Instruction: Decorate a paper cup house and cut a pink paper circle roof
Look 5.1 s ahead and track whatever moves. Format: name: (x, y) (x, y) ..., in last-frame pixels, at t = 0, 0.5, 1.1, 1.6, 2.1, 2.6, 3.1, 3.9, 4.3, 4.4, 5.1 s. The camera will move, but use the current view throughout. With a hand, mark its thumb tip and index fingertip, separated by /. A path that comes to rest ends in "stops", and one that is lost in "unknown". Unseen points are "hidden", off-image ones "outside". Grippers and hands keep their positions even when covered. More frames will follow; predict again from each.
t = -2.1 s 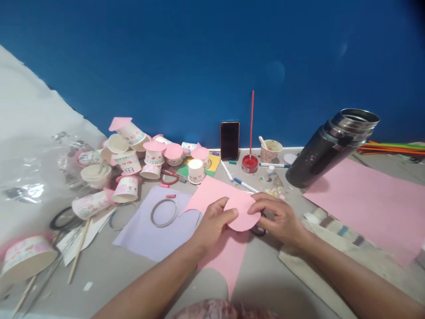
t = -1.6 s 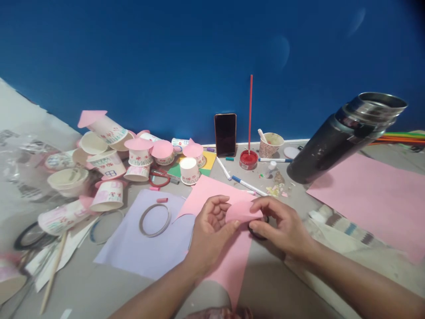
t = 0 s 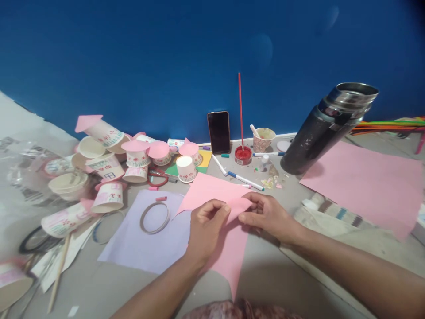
pink paper circle: (237, 209) (236, 214) (234, 226) (234, 222) (237, 217) (236, 219) (236, 217) (235, 213) (214, 196) (213, 195) (204, 190)
black-handled scissors: (247, 219) (247, 219) (247, 219) (247, 219) (247, 219) (247, 219) (247, 219) (247, 219) (256, 214) (256, 210) (240, 186)
left hand: (229, 207)/(226, 221) (231, 208)/(225, 222) (234, 214)/(231, 224) (241, 217)/(234, 225) (243, 226)/(234, 236) (242, 232)/(242, 235) (238, 231)/(239, 233) (238, 215)/(239, 216) (218, 201)/(213, 204) unknown
right hand: (234, 221)/(239, 211) (234, 216)/(241, 224) (235, 229)/(244, 237) (236, 218)/(249, 225) (235, 226)/(238, 219) (241, 227)/(240, 217) (241, 224)/(241, 214) (251, 209)/(246, 212) (247, 212)/(246, 206) (247, 219)/(249, 210) (244, 208)/(244, 209)

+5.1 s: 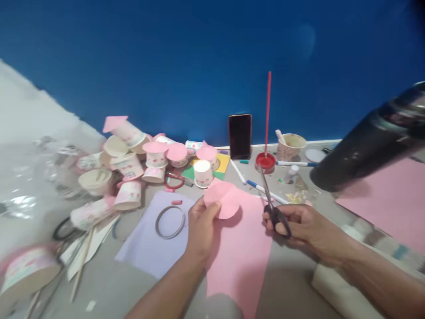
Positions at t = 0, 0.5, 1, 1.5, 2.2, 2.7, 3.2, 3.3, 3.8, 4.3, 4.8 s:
pink paper circle: (222, 200) (212, 203) (213, 204) (222, 207) (228, 213) (225, 213) (226, 214) (225, 214) (227, 217) stops
black-handled scissors: (272, 207) (270, 223) (261, 232) (265, 244) (264, 250) (260, 247) (261, 248) (261, 246) (262, 248) stops
left hand: (222, 203)/(221, 206) (215, 205)/(215, 202) (214, 206)/(215, 206) (220, 210)/(219, 210) (225, 215)/(223, 218) (222, 216)/(219, 222) (222, 216)/(222, 219) (222, 216)/(222, 218) (226, 220)/(221, 223) (226, 218)/(224, 225) (228, 218)/(224, 226)
right hand: (269, 228)/(266, 227) (267, 250)/(264, 235) (263, 256)/(269, 255) (261, 274)/(268, 264) (263, 277)/(266, 269) (259, 278)/(270, 271) (257, 278)/(275, 271) (257, 280)/(277, 272) stops

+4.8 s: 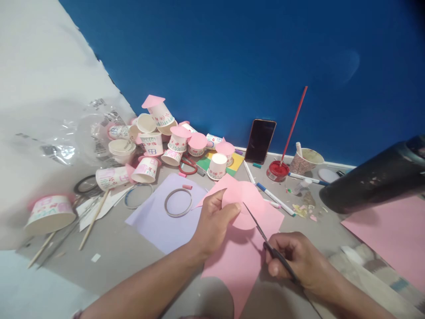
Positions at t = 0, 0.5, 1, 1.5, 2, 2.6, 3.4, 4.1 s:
pink paper circle: (242, 206) (243, 207) (243, 207) (242, 207) (242, 206) (246, 203) (257, 213) (251, 207)
black-handled scissors: (268, 244) (267, 244) (268, 245) (267, 246) (268, 246) (277, 225) (281, 228) (282, 225)
left hand: (244, 205)/(238, 212) (244, 205)/(238, 213) (244, 206)/(237, 214) (243, 204)/(241, 210) (242, 203)/(239, 210) (250, 205)/(247, 212) (260, 211)/(250, 221) (264, 220)/(255, 212)
right hand: (260, 269)/(277, 270) (261, 267)/(276, 270) (261, 268)/(278, 270) (260, 268)/(277, 270) (261, 268)/(281, 268) (282, 232)/(285, 237) (283, 236)/(283, 232) (272, 233)/(269, 230)

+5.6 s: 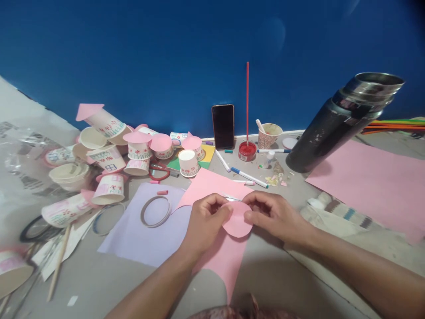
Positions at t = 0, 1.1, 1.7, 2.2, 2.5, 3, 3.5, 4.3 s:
pink paper circle: (237, 219) (241, 220) (243, 222) (246, 221) (244, 227) (238, 218) (244, 227) (239, 216)
left hand: (233, 207)/(229, 214) (237, 209)/(231, 218) (239, 211)/(233, 220) (225, 198)/(231, 209) (240, 215)/(238, 216) (230, 209)/(223, 217) (235, 215)/(236, 226) (232, 208)/(228, 218)
right hand: (242, 214)/(242, 213) (244, 214)/(249, 219) (244, 213)/(247, 217) (250, 209)/(252, 217) (248, 213)/(251, 222) (254, 190)/(254, 203) (244, 217)/(244, 220) (254, 197)/(250, 203)

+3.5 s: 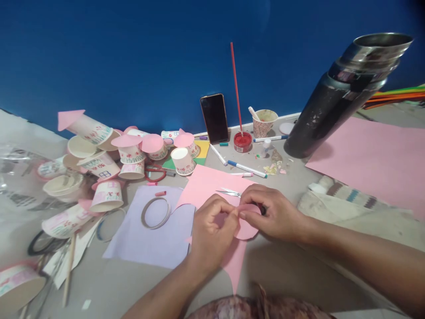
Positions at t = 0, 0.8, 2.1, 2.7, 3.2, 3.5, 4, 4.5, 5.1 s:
pink paper circle: (244, 222) (237, 212) (226, 204) (229, 197) (235, 194) (235, 198) (233, 211) (226, 198) (219, 193)
left hand: (233, 211)/(235, 222) (229, 204)/(226, 215) (228, 196)/(220, 206) (226, 191)/(220, 202) (226, 193)/(227, 200) (228, 196)/(229, 204) (226, 203)/(227, 214) (222, 197)/(219, 210) (216, 192)/(216, 204)
right hand: (243, 211)/(243, 214) (250, 191)/(247, 197) (248, 192)/(250, 202) (265, 178)/(269, 187) (238, 181)/(236, 182) (236, 185)/(234, 185) (232, 197)/(223, 185) (276, 160)/(275, 155) (262, 149)/(258, 155)

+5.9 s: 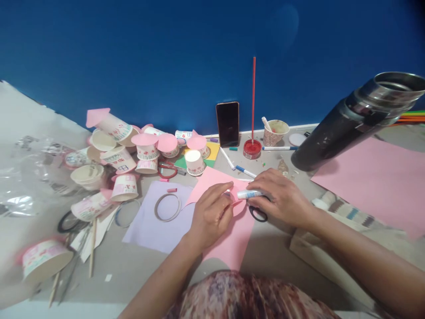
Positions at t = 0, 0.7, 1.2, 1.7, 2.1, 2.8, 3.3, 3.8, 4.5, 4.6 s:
pink paper circle: (236, 200) (236, 210) (239, 215) (239, 214) (238, 209) (239, 208) (240, 211) (243, 211) stops
small glue bottle with white cap: (251, 194) (246, 203) (246, 206) (248, 207) (255, 199) (258, 199) (259, 199) (261, 196) (251, 202) (250, 201)
left hand: (229, 202)/(235, 207) (229, 203)/(233, 209) (231, 205)/(233, 211) (232, 205)/(233, 211) (228, 201)/(232, 206) (229, 201)/(234, 206) (231, 202)/(234, 209) (236, 205)/(238, 211) stops
right hand: (249, 196)/(246, 193) (242, 206)/(237, 202) (243, 209)/(238, 203) (245, 208)/(241, 207) (252, 201)/(249, 197) (254, 201)/(251, 199) (252, 200)/(252, 200) (254, 192)/(256, 200) (252, 203)/(247, 206) (254, 203)/(247, 208)

